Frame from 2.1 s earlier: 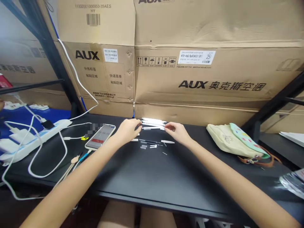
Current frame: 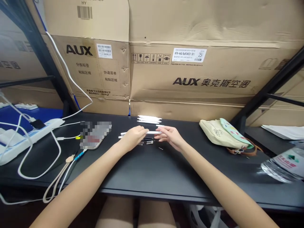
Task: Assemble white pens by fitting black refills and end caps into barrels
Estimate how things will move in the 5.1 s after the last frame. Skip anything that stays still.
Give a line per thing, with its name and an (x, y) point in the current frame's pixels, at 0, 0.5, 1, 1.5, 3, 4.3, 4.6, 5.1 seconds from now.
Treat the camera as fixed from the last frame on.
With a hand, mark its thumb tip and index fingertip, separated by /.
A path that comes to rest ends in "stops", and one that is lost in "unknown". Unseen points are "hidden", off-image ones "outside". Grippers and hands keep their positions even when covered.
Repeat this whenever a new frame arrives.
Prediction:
white pen barrel: (151, 132) (150, 134) (152, 138) (150, 141) (141, 136) (136, 129) (130, 123) (138, 134)
white pen tip section: hidden hidden (161, 137) (158, 140) (167, 128) (162, 133) stops
black pen refill: hidden hidden hidden hidden (152, 130) (146, 125) (139, 118) (150, 133)
left hand: (146, 134)/(149, 133) (151, 135)/(148, 142) (152, 141)/(144, 148) (152, 142)/(145, 150) (150, 136)/(151, 134) (146, 130)/(147, 126) (139, 122)/(139, 118) (148, 134)/(148, 134)
right hand: (156, 128)/(156, 131) (157, 131)/(155, 134) (155, 144)/(153, 140) (155, 137)/(157, 143) (166, 128)/(168, 128) (166, 132)/(163, 133) (165, 131)/(163, 133) (155, 132)/(153, 131)

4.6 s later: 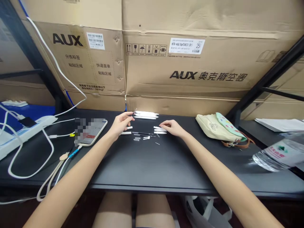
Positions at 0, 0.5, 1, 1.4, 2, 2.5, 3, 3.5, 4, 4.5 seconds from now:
white pen barrel: (125, 119) (134, 130) (133, 130) (130, 127) (131, 127) (131, 128) (131, 127) (125, 123) (138, 126) (137, 126)
black pen refill: (134, 113) (146, 128) (145, 128) (141, 125) (142, 124) (142, 125) (146, 126) (143, 133) hidden hidden
left hand: (135, 118)/(134, 114) (144, 130)/(144, 130) (142, 130)/(143, 130) (140, 128)/(139, 127) (140, 127)/(139, 127) (140, 128)/(140, 127) (138, 123)/(140, 130) (128, 121)/(133, 114) (141, 128)/(149, 125) (139, 126)/(146, 127)
right hand: (161, 126)/(159, 129) (151, 127)/(149, 127) (155, 129)/(156, 130) (160, 137)/(163, 139) (160, 138)/(162, 138) (160, 133)/(162, 136) (154, 128)/(155, 128) (151, 134)/(148, 136) (151, 124)/(145, 129) (149, 129)/(147, 128)

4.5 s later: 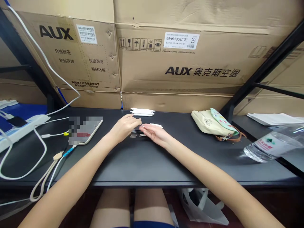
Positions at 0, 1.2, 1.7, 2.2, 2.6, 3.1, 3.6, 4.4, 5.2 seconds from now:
white pen barrel: (132, 123) hidden hidden hidden hidden hidden (119, 125) stops
white pen barrel: (142, 114) (142, 114) (142, 114) (142, 114) (140, 115) (141, 124) (141, 132) (140, 132) (135, 132)
white pen tip section: hidden hidden hidden hidden hidden hidden hidden (148, 130) (151, 124)
left hand: (134, 123)/(142, 125) (139, 132)/(139, 133) (132, 142)/(134, 136) (135, 138)/(134, 135) (133, 123)/(132, 124) (136, 125)/(139, 123) (144, 133)/(141, 142) (143, 134)/(139, 142) (141, 131)/(147, 128)
right hand: (144, 126)/(143, 125) (142, 132)/(142, 132) (144, 138)/(144, 140) (148, 119)/(147, 120) (146, 116)/(145, 115) (140, 125)/(142, 125) (146, 133)/(148, 131) (148, 129)/(148, 131) (151, 128)/(151, 122)

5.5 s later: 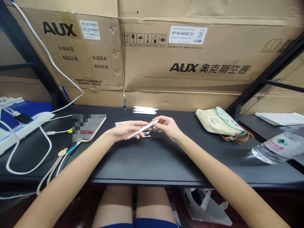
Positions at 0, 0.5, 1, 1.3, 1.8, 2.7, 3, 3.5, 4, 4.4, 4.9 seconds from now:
white pen barrel: (137, 132) (134, 134) (133, 133) (133, 133) (132, 132) (134, 126) (137, 129) (134, 126) (137, 130) (128, 119) (130, 123)
left hand: (144, 130)/(151, 125) (146, 129)/(150, 128) (146, 129)/(149, 125) (146, 130)/(149, 128) (145, 129)/(150, 124) (144, 128)/(147, 124) (146, 132)/(149, 131) (144, 128)/(145, 124) (148, 133)/(149, 132) (129, 112)/(134, 111) (137, 122)/(139, 122)
right hand: (152, 125)/(152, 122) (155, 128)/(157, 126) (155, 119)/(157, 120) (159, 114)/(162, 119) (158, 116)/(159, 119) (163, 121)/(161, 121) (150, 128)/(149, 129) (162, 129)/(160, 131) (149, 130)/(149, 131) (153, 123)/(153, 124) (153, 128)/(148, 129)

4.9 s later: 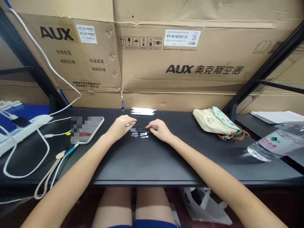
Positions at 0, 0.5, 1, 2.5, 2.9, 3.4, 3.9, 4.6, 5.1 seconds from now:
white pen barrel: (128, 124) (133, 124) (119, 118) hidden hidden hidden (119, 122) stops
white pen barrel: (143, 113) (143, 113) (143, 113) (143, 113) (143, 113) (139, 113) (140, 128) (141, 131) (141, 131)
left hand: (134, 123)/(137, 123) (141, 124)/(145, 127) (125, 118)/(126, 118) (135, 135)/(136, 134) (134, 127)/(134, 127) (129, 119)/(130, 114) (144, 130)/(144, 135) (145, 133)/(141, 140) (144, 133)/(140, 140)
right hand: (151, 129)/(146, 130) (145, 123)/(143, 124) (148, 123)/(148, 124) (145, 132)/(146, 134) (150, 115)/(148, 114) (147, 114)/(147, 115) (147, 127)/(152, 127) (147, 127)/(149, 132) (148, 132)/(148, 128)

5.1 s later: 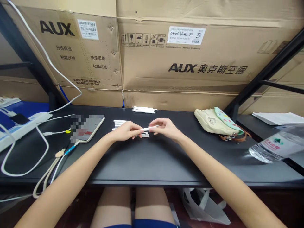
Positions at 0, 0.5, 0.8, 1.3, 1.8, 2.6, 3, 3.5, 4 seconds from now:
white pen barrel: (143, 130) (134, 132) (134, 130) (133, 128) (132, 123) (136, 128) (133, 125) (134, 126) (136, 128)
white pen tip section: (152, 128) (151, 124) (154, 123) (158, 119) stops
black pen refill: hidden (145, 127) (147, 125) (148, 123) (145, 118) (149, 125) (146, 123) (147, 125) (148, 128)
left hand: (146, 132)/(142, 139) (145, 129)/(148, 127) (143, 129)/(149, 125) (142, 127)/(148, 123) (140, 123)/(144, 119) (144, 128)/(148, 127) (143, 126)/(142, 126) (143, 127)/(142, 128) (145, 131)/(146, 131)
right hand: (149, 131)/(150, 127) (152, 122)/(154, 123) (155, 117)/(158, 122) (162, 113)/(164, 119) (162, 121)/(160, 121) (153, 127)/(153, 127) (160, 133)/(159, 134) (161, 135)/(162, 136) (151, 129)/(150, 128)

